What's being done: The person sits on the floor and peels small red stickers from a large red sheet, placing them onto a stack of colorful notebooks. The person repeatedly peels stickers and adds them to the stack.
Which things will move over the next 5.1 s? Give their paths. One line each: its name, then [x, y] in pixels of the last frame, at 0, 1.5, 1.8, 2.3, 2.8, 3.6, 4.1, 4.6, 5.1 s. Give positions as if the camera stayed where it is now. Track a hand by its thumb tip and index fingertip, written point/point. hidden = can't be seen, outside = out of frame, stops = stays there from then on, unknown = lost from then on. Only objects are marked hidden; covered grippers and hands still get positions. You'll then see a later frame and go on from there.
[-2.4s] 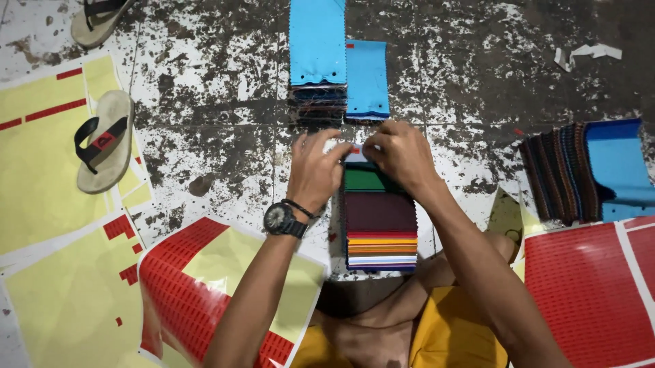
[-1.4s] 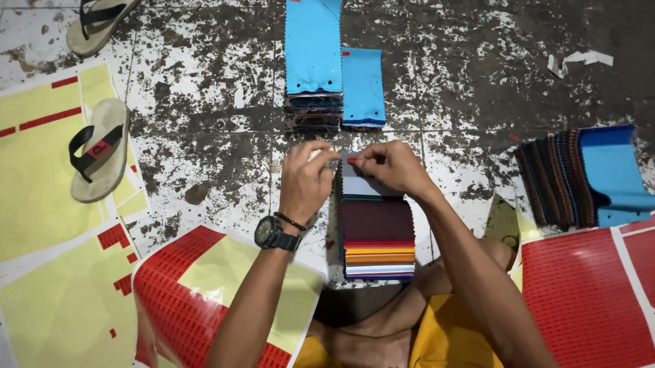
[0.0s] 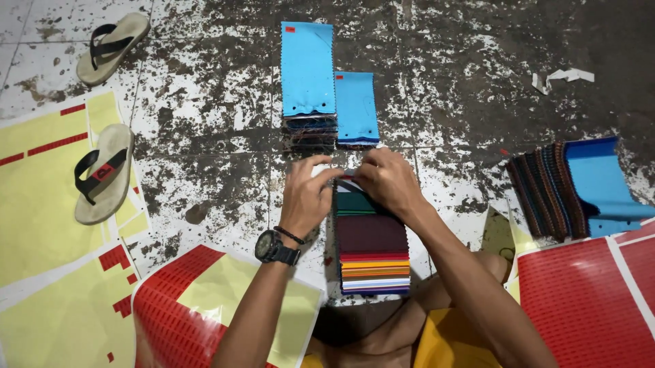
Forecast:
small red sticker: hidden hidden hidden [328, 194] [348, 183] [345, 179] [344, 177] hidden hidden
small red sticker: hidden hidden hidden [322, 204] hidden hidden hidden hidden [339, 197]
left hand: [318, 184]/[338, 174] [332, 190]/[343, 181] [325, 186]/[339, 176] [329, 166]/[334, 156] [321, 157]/[325, 151] [328, 179]/[343, 180] [313, 176]/[324, 169] [313, 175]/[325, 170] [339, 157]/[348, 152]
right hand: [360, 179]/[364, 179] [353, 187]/[353, 177] [359, 178]/[359, 174] [356, 206]/[356, 201] [356, 191]/[354, 191] [360, 182]/[360, 170] [354, 177]/[354, 170] [354, 190]/[356, 185] [345, 199]/[340, 198]

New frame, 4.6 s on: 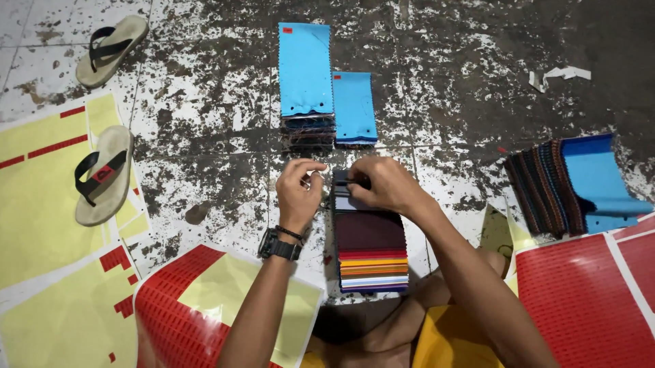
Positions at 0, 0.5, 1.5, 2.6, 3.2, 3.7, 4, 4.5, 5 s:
left hand: [312, 174]/[323, 170] [338, 156]/[346, 152] [330, 181]/[340, 180] [349, 204]/[351, 197] [348, 198]/[352, 192] [229, 331]/[230, 321] [237, 364]/[234, 353] [250, 361]/[240, 350] [242, 365]/[231, 351]
right hand: [353, 189]/[354, 184] [344, 198]/[339, 197] [353, 186]/[356, 171] [361, 208]/[380, 223] [363, 206]/[381, 215] [261, 357]/[264, 336] [257, 361]/[266, 336] [265, 364]/[261, 349] [256, 358]/[256, 347]

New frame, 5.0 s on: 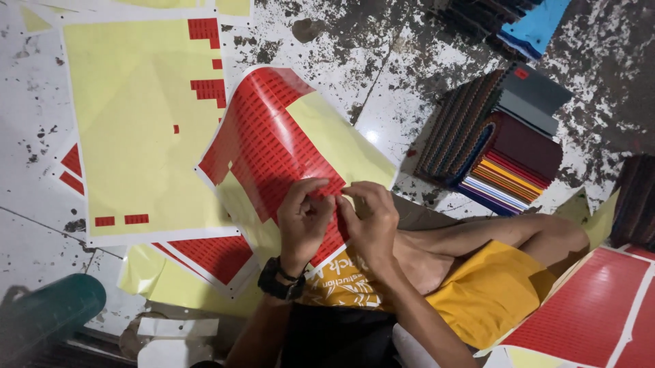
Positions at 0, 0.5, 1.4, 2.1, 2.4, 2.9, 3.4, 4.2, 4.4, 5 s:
left hand: [328, 198]/[324, 182] [325, 194]/[310, 168] [329, 199]/[324, 172] [326, 187]/[312, 164] [341, 195]/[320, 166] [316, 181]/[300, 163] [335, 193]/[317, 166] [318, 175]/[305, 157] [318, 176]/[308, 157] [312, 168]/[303, 149]
right hand: [339, 200]/[346, 190] [334, 195]/[348, 180] [344, 189]/[351, 186] [339, 189]/[344, 180] [344, 204]/[345, 192] [331, 186]/[343, 176] [347, 207]/[342, 195] [334, 186]/[342, 178] [338, 184]/[348, 174] [338, 198]/[344, 191]

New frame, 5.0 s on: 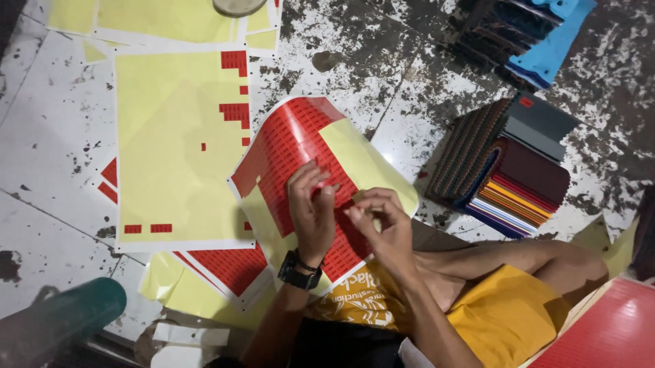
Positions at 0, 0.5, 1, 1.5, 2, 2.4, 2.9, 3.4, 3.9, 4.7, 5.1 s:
multicolored fabric swatch stack: [504, 166] [504, 166] [504, 166] [504, 166] [504, 166] [504, 166] [504, 166] [511, 171] [521, 171] [511, 171] [507, 170]
left hand: [327, 185]/[320, 168] [311, 190]/[300, 169] [317, 192]/[306, 173] [334, 179]/[319, 160] [528, 189]/[519, 204] [555, 188]/[532, 203] [533, 159]/[518, 137] [487, 120]/[490, 115] [498, 97]/[504, 92] [500, 102]/[512, 104] [499, 100]/[516, 97]
right hand: [351, 214]/[357, 208] [346, 198]/[362, 184] [345, 201]/[353, 194] [354, 234]/[362, 229] [530, 214]/[533, 203] [545, 222]/[541, 217] [560, 153]/[571, 143] [555, 109]/[564, 83] [529, 115]/[530, 113] [520, 116]/[522, 106] [521, 113]/[527, 109]

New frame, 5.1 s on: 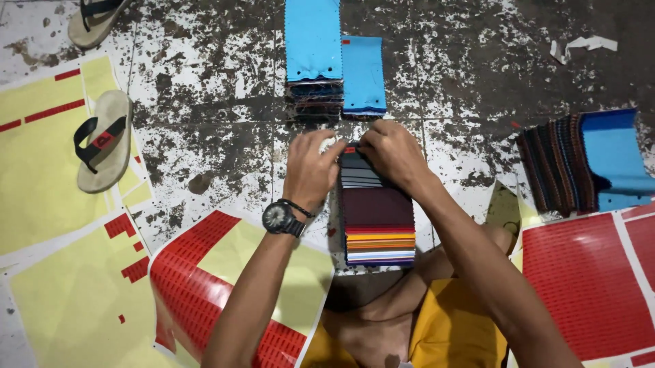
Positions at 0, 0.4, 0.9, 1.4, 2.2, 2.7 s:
left hand: [332, 157]/[343, 147] [317, 158]/[327, 138] [332, 172]/[345, 140] [327, 162]/[342, 153] [316, 155]/[327, 141] [315, 154]/[327, 145]
right hand: [366, 150]/[367, 145] [367, 172]/[368, 164] [354, 161]/[355, 161] [356, 157]/[357, 157] [367, 147]/[369, 148] [364, 149]/[370, 152]

